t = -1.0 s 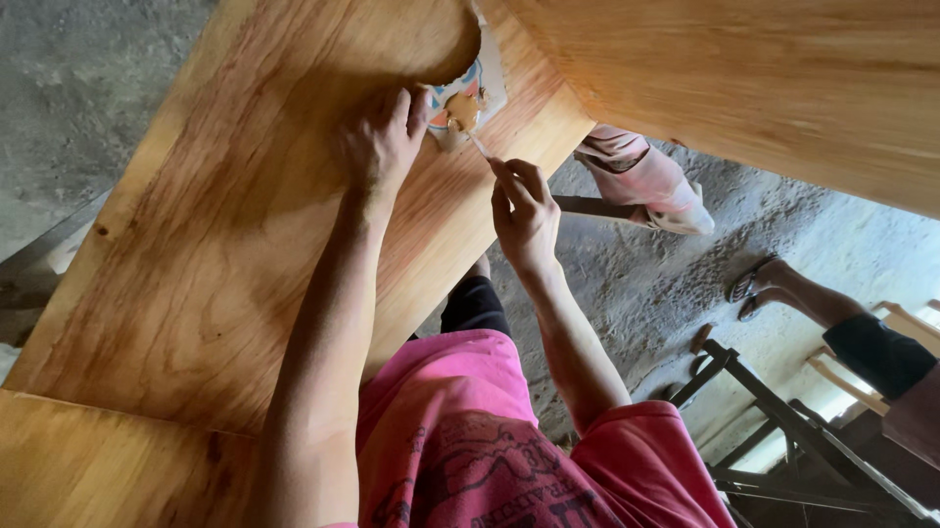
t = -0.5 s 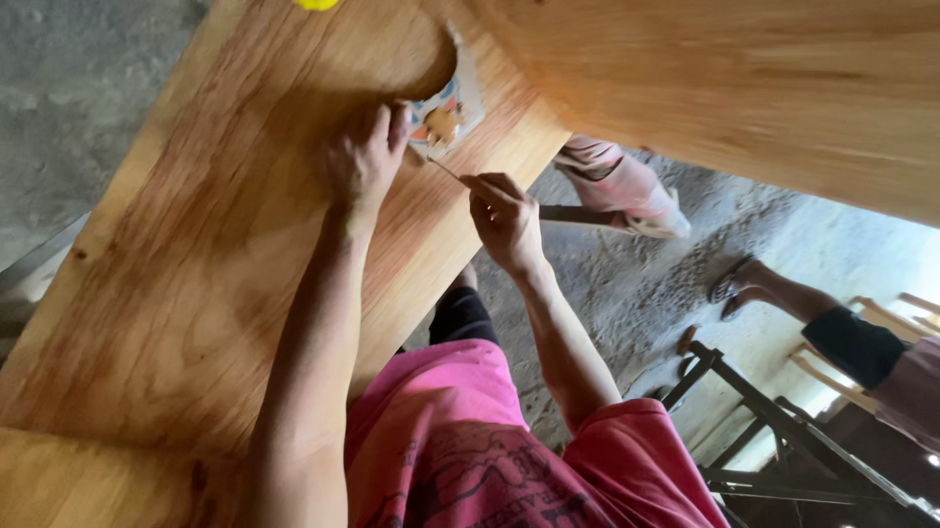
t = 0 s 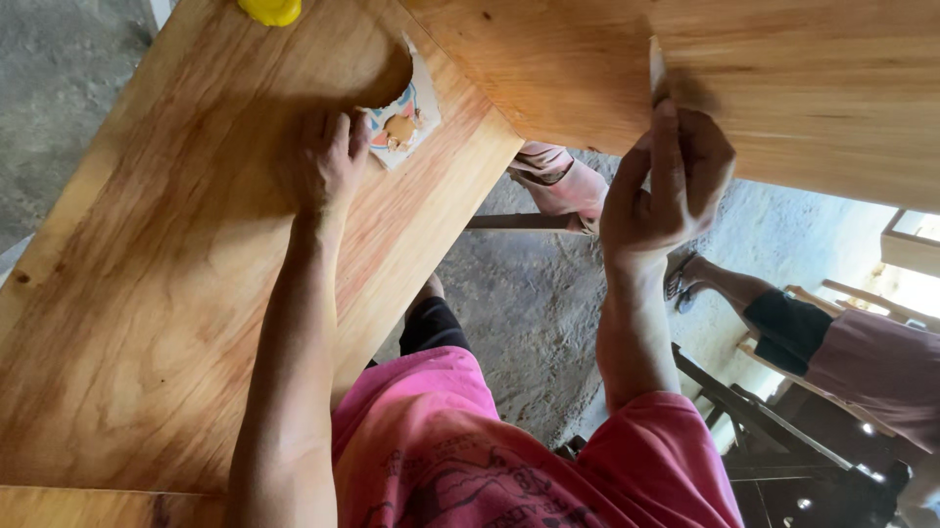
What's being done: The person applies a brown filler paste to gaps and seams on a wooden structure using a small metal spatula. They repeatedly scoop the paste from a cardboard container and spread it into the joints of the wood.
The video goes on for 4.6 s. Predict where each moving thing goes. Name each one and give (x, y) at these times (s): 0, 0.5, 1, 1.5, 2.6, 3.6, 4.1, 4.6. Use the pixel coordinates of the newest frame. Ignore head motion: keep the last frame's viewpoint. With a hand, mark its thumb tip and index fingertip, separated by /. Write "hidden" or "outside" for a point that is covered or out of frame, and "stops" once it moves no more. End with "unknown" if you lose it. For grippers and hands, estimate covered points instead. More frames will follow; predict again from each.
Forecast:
small metal spatula with black handle: (660, 91) (692, 84) (647, 83) (624, 93) (710, 77) (765, 85) (737, 97) (703, 92)
right hand: (663, 133)/(664, 104) (692, 126)/(695, 87) (655, 116)/(646, 62) (644, 127)/(627, 86) (705, 134)/(702, 85) (739, 152)/(744, 101) (710, 155)/(719, 99) (699, 140)/(695, 89)

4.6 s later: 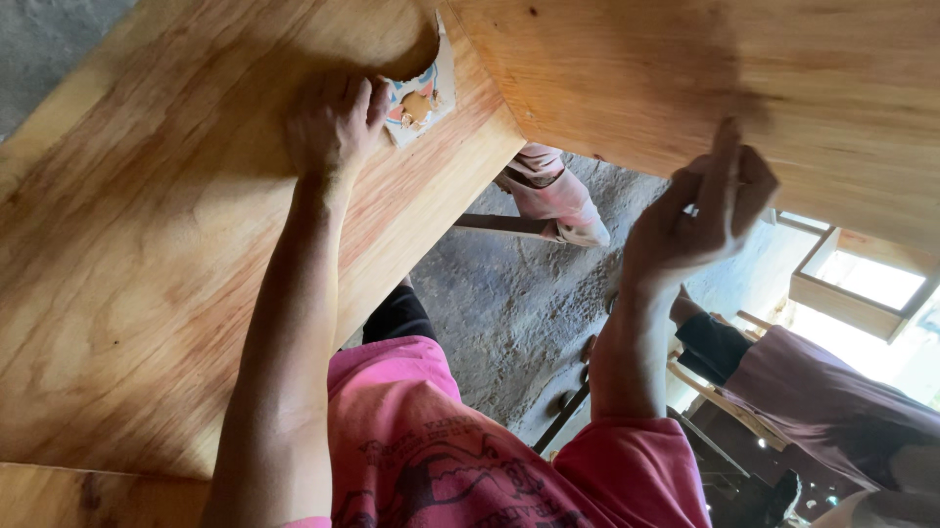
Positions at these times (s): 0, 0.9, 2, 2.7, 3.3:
small metal spatula with black handle: (730, 111) (611, 111) hidden (708, 330) outside
torn cardboard piece with brown filler paste: (423, 95) (423, 95) (423, 95) (429, 238) (421, 291)
left hand: (380, 81)/(358, 98) (381, 80)/(359, 96) (374, 89)/(349, 107) (386, 271)/(381, 258) (358, 308)/(365, 292)
right hand: (715, 155)/(729, 107) (620, 150)/(620, 110) (572, 326)/(571, 312) (710, 339)/(721, 335) outside

